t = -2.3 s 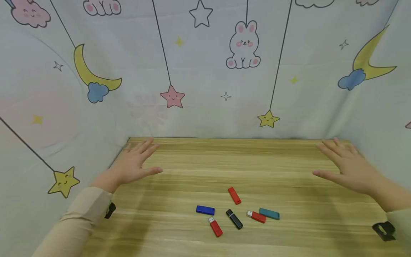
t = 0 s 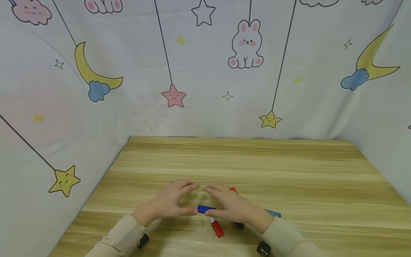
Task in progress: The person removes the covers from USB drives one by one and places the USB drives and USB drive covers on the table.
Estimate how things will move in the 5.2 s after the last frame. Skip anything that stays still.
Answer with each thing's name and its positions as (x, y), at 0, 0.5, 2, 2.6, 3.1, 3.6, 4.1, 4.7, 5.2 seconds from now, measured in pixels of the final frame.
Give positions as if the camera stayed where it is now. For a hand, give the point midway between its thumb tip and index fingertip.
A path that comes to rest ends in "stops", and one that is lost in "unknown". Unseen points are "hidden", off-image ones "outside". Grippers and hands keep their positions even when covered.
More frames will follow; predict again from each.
blue USB drive: (208, 209) (208, 209) (209, 208) (209, 208) (209, 207) (211, 205) (216, 212) (225, 223) (226, 223)
blue USB cap: (200, 208) (200, 208) (200, 208) (201, 207) (202, 206) (202, 204) (208, 211) (219, 222) (221, 222)
left hand: (196, 196) (198, 202) (199, 208) (199, 208) (199, 208) (200, 206) (207, 214) (218, 223) (220, 223)
right hand: (201, 198) (200, 199) (202, 209) (201, 209) (201, 208) (202, 206) (208, 214) (217, 225) (219, 225)

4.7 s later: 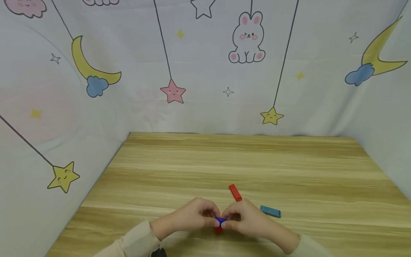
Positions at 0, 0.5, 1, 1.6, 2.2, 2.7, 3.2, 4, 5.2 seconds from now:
blue USB drive: (223, 221) (225, 221) (226, 218) (225, 188) (218, 162) (215, 153) (212, 151) (212, 157) (212, 160)
blue USB cap: (218, 220) (219, 220) (219, 217) (213, 186) (203, 161) (199, 154) (199, 152) (203, 156) (204, 158)
left hand: (217, 221) (219, 221) (217, 216) (210, 186) (201, 161) (197, 154) (197, 151) (200, 156) (201, 158)
right hand: (216, 223) (218, 223) (218, 218) (218, 188) (210, 160) (206, 150) (207, 148) (208, 154) (208, 157)

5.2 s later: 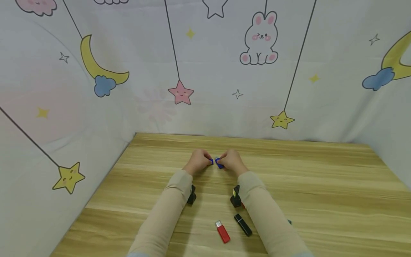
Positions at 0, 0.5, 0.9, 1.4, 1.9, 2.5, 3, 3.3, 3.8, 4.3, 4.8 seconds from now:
left hand: (208, 161) (209, 160) (208, 159) (212, 150) (219, 153) (231, 173) (235, 185) (237, 189) (237, 191) (238, 194) (237, 195)
right hand: (215, 161) (216, 161) (216, 159) (222, 149) (234, 158) (241, 180) (242, 190) (241, 194) (241, 197) stops

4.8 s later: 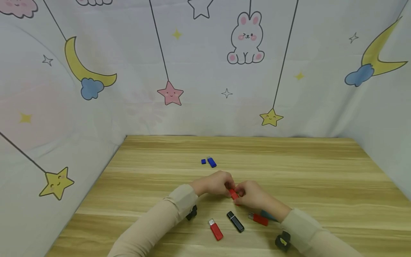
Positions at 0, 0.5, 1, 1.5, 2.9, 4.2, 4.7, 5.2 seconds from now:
red USB drive: (236, 196) (235, 195) (234, 194) (234, 197) (235, 209) (241, 182) (242, 165) (241, 152)
red USB cap: (232, 191) (230, 190) (229, 190) (229, 193) (230, 206) (225, 179) (223, 164) (225, 152)
left hand: (228, 193) (227, 192) (226, 193) (226, 196) (227, 208) (224, 181) (222, 166) (222, 154)
right hand: (230, 198) (230, 197) (229, 193) (228, 196) (228, 209) (236, 183) (237, 164) (235, 150)

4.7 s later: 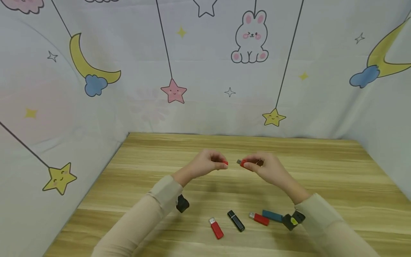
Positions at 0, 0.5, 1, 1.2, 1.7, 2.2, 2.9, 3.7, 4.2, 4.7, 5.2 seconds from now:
red USB drive: (245, 164) (243, 151) (241, 149) (238, 149) (239, 152) (239, 156) (238, 159) stops
red USB cap: (225, 163) (227, 151) (227, 148) (226, 148) (228, 151) (230, 156) (230, 159) stops
left hand: (224, 165) (225, 153) (224, 149) (224, 149) (225, 151) (227, 156) (227, 158) (228, 157) (227, 156) (227, 150) (226, 156)
right hand: (239, 163) (237, 149) (235, 146) (233, 146) (233, 150) (233, 154) (234, 156) (234, 157) (234, 157) (235, 150) (240, 156)

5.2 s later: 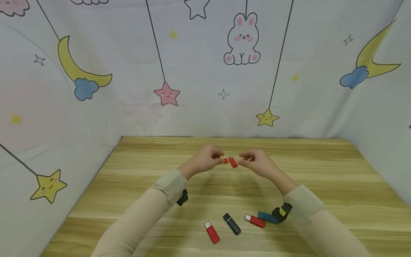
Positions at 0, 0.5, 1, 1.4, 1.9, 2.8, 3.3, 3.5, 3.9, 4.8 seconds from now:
left hand: (221, 158) (220, 176) (221, 192) (225, 205) (226, 214) (224, 217) (224, 218) (224, 217) (225, 218) (227, 224)
right hand: (235, 158) (233, 176) (228, 198) (225, 212) (224, 219) (227, 224) (227, 222) (227, 220) (225, 219) (227, 225)

